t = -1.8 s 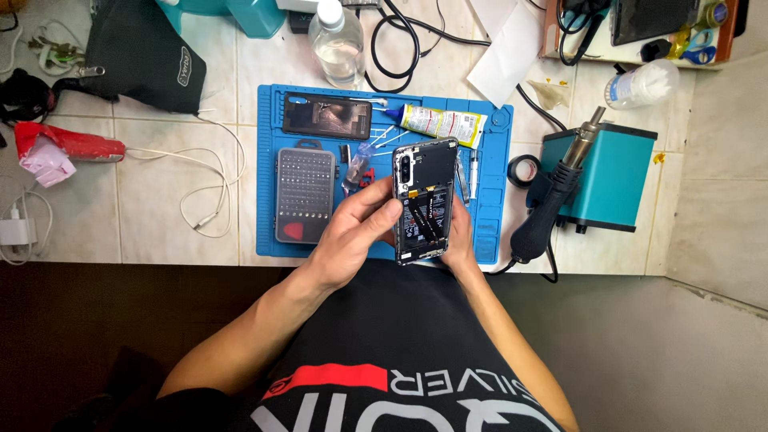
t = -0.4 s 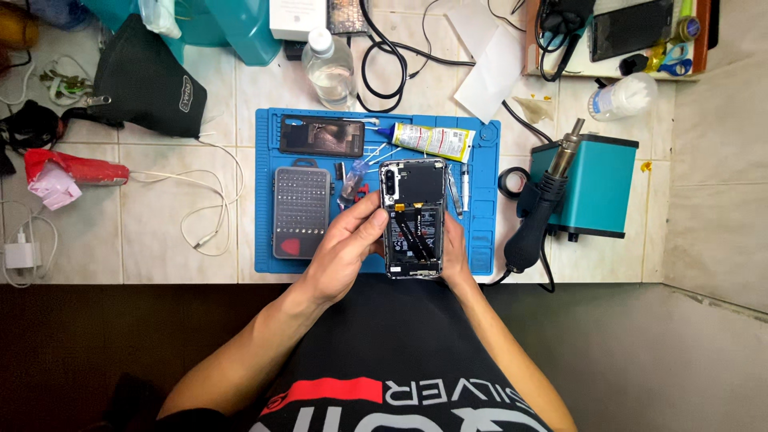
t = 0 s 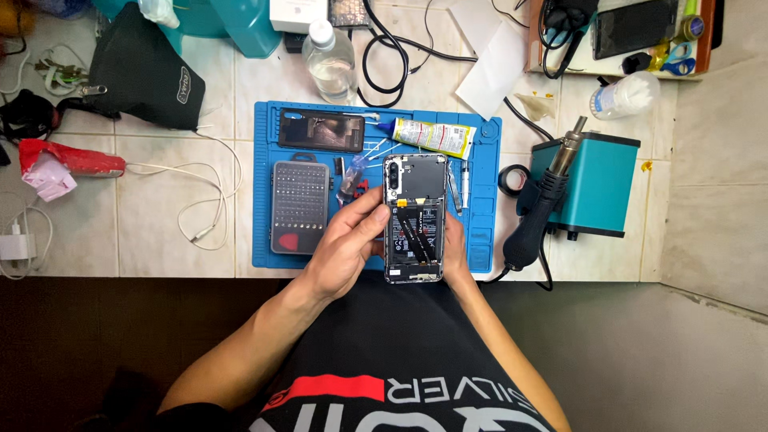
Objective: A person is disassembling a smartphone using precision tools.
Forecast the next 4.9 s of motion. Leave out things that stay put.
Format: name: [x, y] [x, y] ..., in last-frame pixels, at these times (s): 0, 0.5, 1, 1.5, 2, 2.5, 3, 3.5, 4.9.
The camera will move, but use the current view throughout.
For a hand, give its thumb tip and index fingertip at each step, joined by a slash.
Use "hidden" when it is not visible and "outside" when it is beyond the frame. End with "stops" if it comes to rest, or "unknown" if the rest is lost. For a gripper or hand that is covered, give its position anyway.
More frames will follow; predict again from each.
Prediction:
opened smartphone: [415, 218] [413, 218] [413, 219] [410, 220] [399, 217] [395, 225] [395, 228] [394, 228] [400, 222]
black motherboard cover plate: [415, 178] [414, 179] [414, 178] [413, 181] [404, 183] [398, 195] [396, 198] [395, 194] [411, 162]
left hand: [387, 207]/[406, 180] [388, 212]/[405, 184] [386, 209]/[405, 183] [385, 211]/[399, 184] [377, 207]/[387, 188] [387, 216]/[394, 201] [386, 216]/[391, 204] [382, 215]/[387, 200] [378, 214]/[388, 197]
right hand: [426, 217]/[422, 229] [415, 221]/[422, 220] [418, 224]/[434, 212] [430, 232]/[439, 218] [432, 205]/[452, 183] [401, 212]/[402, 179] [403, 211]/[396, 182] [410, 200]/[402, 185] [426, 152]/[418, 147]

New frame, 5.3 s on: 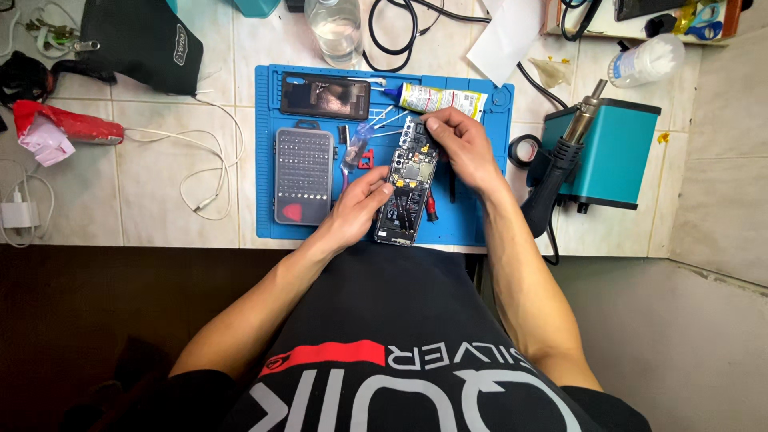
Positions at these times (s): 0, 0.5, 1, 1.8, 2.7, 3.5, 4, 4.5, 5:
black motherboard cover plate: [418, 133] [416, 131] [417, 130] [415, 132] [413, 133] [416, 154] stops
red precision screwdriver: [431, 205] [431, 205] [431, 205] [431, 205] [431, 205] [431, 194] [458, 202] [454, 192] [454, 192]
left hand: [380, 186]/[389, 170] [390, 183]/[405, 165] [389, 183]/[405, 165] [378, 186]/[391, 171] [379, 187]/[392, 172] [376, 190]/[384, 177] [383, 190]/[391, 177] [393, 202]/[384, 173] [400, 216]/[384, 178]
right hand: [431, 120]/[424, 117] [418, 124]/[417, 133] [422, 122]/[421, 132] [426, 126]/[428, 127] [429, 130]/[431, 126] [423, 195]/[440, 197] [431, 203]/[440, 199] [425, 200]/[429, 203] [422, 201]/[428, 205]

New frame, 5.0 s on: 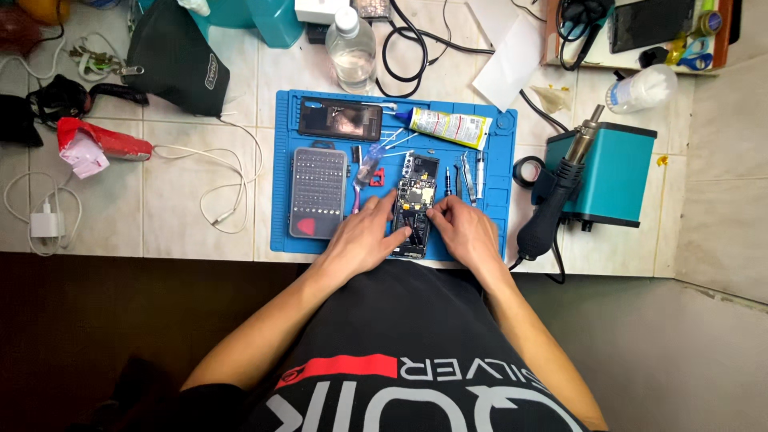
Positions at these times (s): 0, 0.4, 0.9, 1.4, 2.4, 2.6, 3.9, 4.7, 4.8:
thin translucent blue plastic sheet: [368, 164] [368, 164] hidden hidden [379, 151] [380, 149] [407, 152] [458, 208] [457, 205]
left hand: [409, 228]/[393, 192] [408, 241]/[394, 191] [383, 184]/[380, 142] [369, 182]/[383, 132] [364, 194]/[380, 138] [360, 182]/[377, 135] [389, 171]/[392, 156] [405, 163]/[433, 159] [401, 168]/[429, 155]
right hand: [429, 213]/[435, 218] [430, 213]/[439, 217] [443, 216]/[453, 217] [451, 212]/[459, 211] [446, 213]/[456, 213] [446, 213]/[456, 212] [439, 172]/[448, 150] [465, 213]/[475, 206] [461, 211]/[471, 205]

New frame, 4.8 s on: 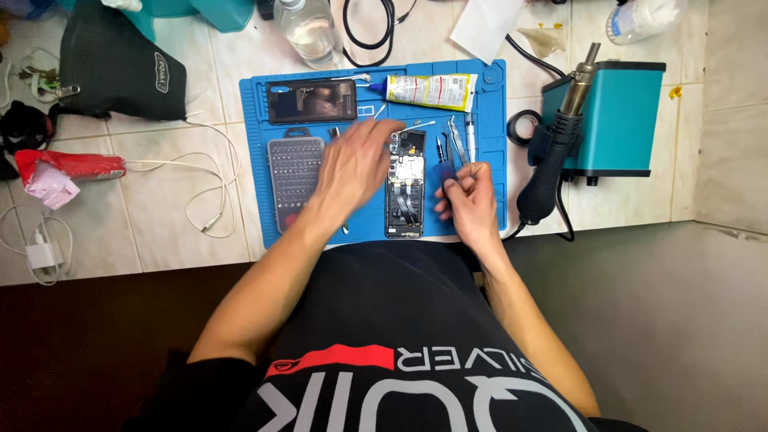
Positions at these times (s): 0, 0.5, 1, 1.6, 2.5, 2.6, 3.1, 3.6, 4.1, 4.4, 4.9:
thin translucent blue plastic sheet: [445, 176] [409, 164] [387, 195] [397, 178] [400, 171] [396, 165] [394, 167] [392, 171] [391, 178] [397, 176] [392, 167]
small syringe with green needle: [470, 139] [470, 139] [470, 139] [468, 136] [461, 147] [462, 151] [454, 169] [446, 171] [446, 154] [446, 151] [433, 159]
left hand: [375, 148]/[403, 130] [382, 202]/[385, 183] [376, 189]/[375, 194] [383, 178]/[379, 180] [388, 157]/[385, 156] [385, 160]/[382, 148] [380, 155]/[374, 140] [367, 153]/[362, 124] [374, 179]/[377, 154] [397, 184]/[396, 169] [397, 193]/[386, 158]
right hand: [450, 183]/[459, 175] [422, 177]/[423, 181] [402, 205]/[405, 217] [456, 172]/[470, 158] [459, 170]/[470, 172] [462, 176]/[473, 177] [462, 191]/[474, 171] [433, 197]/[424, 191] [425, 157]/[425, 166] [422, 149]/[417, 167] [406, 167]/[415, 173]

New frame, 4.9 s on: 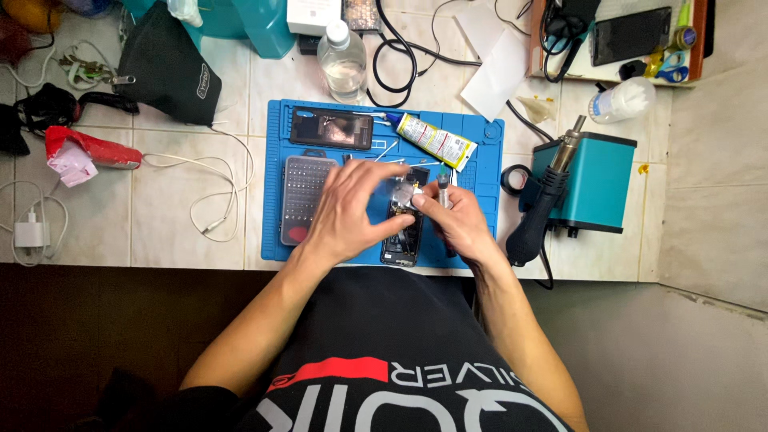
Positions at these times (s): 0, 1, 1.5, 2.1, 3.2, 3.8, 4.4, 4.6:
thin translucent blue plastic sheet: [404, 194] [376, 182] [373, 179] [374, 176] stops
left hand: [414, 213]/[407, 182] [373, 184]/[374, 191] [371, 182]/[372, 190] [372, 181]/[373, 187] stops
right hand: [418, 196]/[424, 203] [452, 189]/[454, 184] [436, 189]/[443, 189] [436, 185]/[443, 186] [441, 185]/[448, 187] [441, 188]/[449, 191] stops

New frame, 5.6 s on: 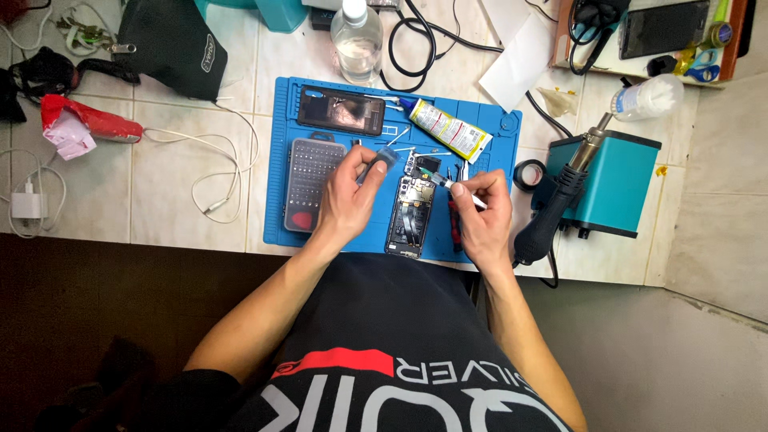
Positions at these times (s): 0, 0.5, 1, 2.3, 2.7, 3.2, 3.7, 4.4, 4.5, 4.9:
thin translucent blue plastic sheet: [383, 161] [385, 158] [388, 169] [395, 175] [398, 176] [366, 172] [420, 175] [463, 143] [442, 153] [420, 157]
small syringe with green needle: [457, 190] [457, 189] [479, 183] [473, 187] [466, 185] [485, 174] [468, 179] hidden hidden hidden
left hand: [381, 164]/[379, 172] [384, 163]/[386, 169] [377, 163]/[385, 164] [383, 166]/[387, 172] [386, 166]/[392, 173] [382, 171]/[383, 164] [417, 186]/[409, 177] [409, 210]/[404, 197] [405, 230]/[400, 217] [400, 234]/[394, 217]
right hand: [461, 184]/[467, 186] [459, 183]/[466, 187] [490, 175]/[495, 176] [479, 181]/[490, 182] [476, 182]/[483, 181] [482, 180]/[497, 184] [447, 197]/[463, 191] [467, 159]/[470, 163] [443, 158]/[451, 161] [420, 173]/[431, 170]

